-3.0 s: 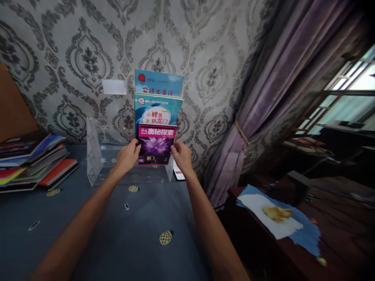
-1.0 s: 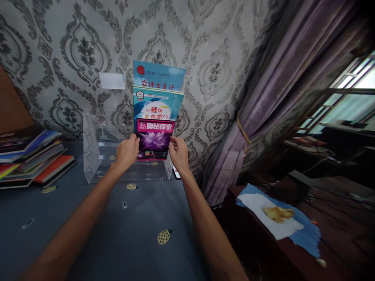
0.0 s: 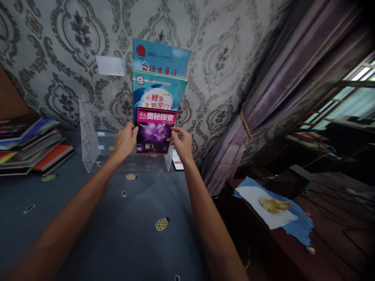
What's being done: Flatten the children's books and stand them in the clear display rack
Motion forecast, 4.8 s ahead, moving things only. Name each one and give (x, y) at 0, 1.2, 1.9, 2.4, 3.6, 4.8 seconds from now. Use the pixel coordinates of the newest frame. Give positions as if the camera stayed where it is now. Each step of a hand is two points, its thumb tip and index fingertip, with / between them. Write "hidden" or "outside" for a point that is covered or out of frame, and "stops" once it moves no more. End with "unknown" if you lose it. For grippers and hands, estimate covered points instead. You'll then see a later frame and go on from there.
black book with colorful thumbnails: (15, 129) (15, 129) outside outside (60, 222) (105, 226)
left hand: (136, 128)/(137, 129) (74, 145)/(78, 143) (27, 138)/(11, 135) (14, 144)/(10, 142) (85, 233)/(78, 235) (84, 210)/(90, 200)
right hand: (171, 130)/(169, 128) (132, 169)/(127, 170) (127, 195)/(123, 199) (127, 196)/(123, 199) (127, 198)/(122, 200) (97, 202)/(99, 187)

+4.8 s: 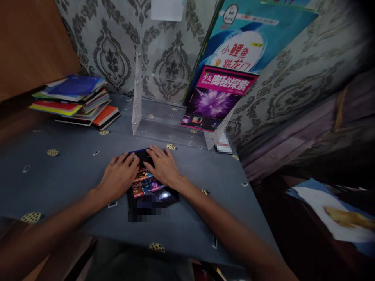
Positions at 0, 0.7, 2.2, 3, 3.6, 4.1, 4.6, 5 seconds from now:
black book with colorful thumbnails: (149, 183) (148, 186) (160, 180) (164, 179) (160, 176) stops
left hand: (136, 166)/(139, 160) (134, 165)/(134, 161) (145, 161)/(152, 155) (153, 169)/(153, 165) (154, 156)/(155, 153) (153, 155)/(155, 149) (153, 157)/(162, 152) (159, 155)/(168, 150)
right hand: (145, 162)/(145, 151) (155, 204)/(158, 181) (179, 176)/(173, 166) (180, 203)/(175, 192) (158, 161)/(156, 151) (172, 160)/(170, 150) (173, 159)/(171, 153) (174, 158)/(172, 152)

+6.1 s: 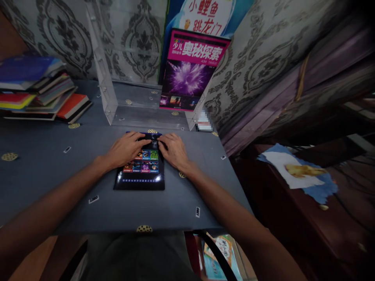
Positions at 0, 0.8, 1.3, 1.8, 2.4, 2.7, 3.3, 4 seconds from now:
black book with colorful thumbnails: (141, 160) (141, 159) (142, 158) (142, 160) (140, 168) (134, 167) (135, 160) (135, 160)
left hand: (142, 146)/(150, 142) (154, 172)/(162, 167) (152, 191)/(164, 188) (129, 171)/(141, 165) (130, 204)/(143, 188) (145, 196)/(148, 184) (152, 152)/(158, 156) (155, 152)/(164, 155)
right hand: (159, 142)/(155, 141) (160, 146)/(155, 143) (163, 159)/(155, 157) (162, 193)/(158, 183) (166, 165)/(161, 164) (162, 160)/(153, 155) (174, 159)/(162, 156) (172, 164)/(161, 164)

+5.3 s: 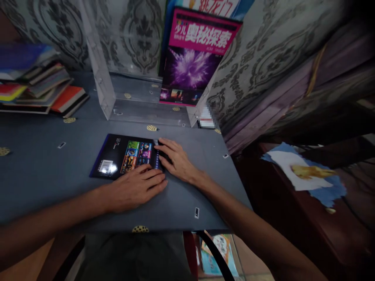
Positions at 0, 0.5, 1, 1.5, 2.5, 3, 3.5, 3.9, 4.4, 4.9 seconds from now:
black book with colorful thumbnails: (129, 156) (140, 157) (140, 157) (142, 156) (139, 157) (146, 144) (156, 131) (155, 129) (159, 118) (185, 67)
left hand: (153, 187)/(166, 185) (118, 188)/(139, 190) (125, 141)/(130, 136) (125, 140)/(129, 135) (128, 140)/(132, 134) (135, 130)/(138, 123) (143, 135)/(147, 125) (142, 135)/(145, 123) (147, 125)/(144, 118) (162, 88)/(160, 73)
right hand: (159, 157)/(153, 149) (168, 183)/(162, 173) (135, 152)/(131, 141) (138, 143)/(141, 130) (149, 163)/(151, 145) (162, 147)/(156, 142) (176, 140)/(174, 142) (176, 140)/(173, 139) (179, 128)/(177, 128) (206, 82)/(204, 76)

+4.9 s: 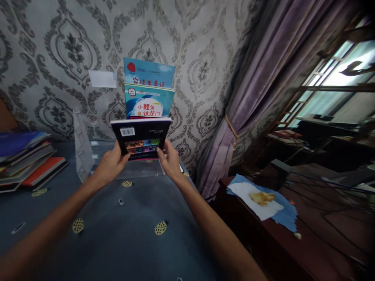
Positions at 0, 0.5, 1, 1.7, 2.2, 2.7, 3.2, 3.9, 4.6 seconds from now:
black book with colorful thumbnails: (142, 140) (150, 130) (148, 137) stops
left hand: (128, 154)/(127, 144) (134, 141)/(134, 134) (134, 144)/(132, 139) (132, 142)/(131, 139) (132, 141)/(132, 142) (132, 141)/(132, 142) (132, 142)/(132, 142) (132, 141)/(132, 140) (134, 143)/(134, 138)
right hand: (157, 148)/(155, 144) (162, 137)/(161, 134) (162, 140)/(162, 135) (165, 140)/(162, 134) stops

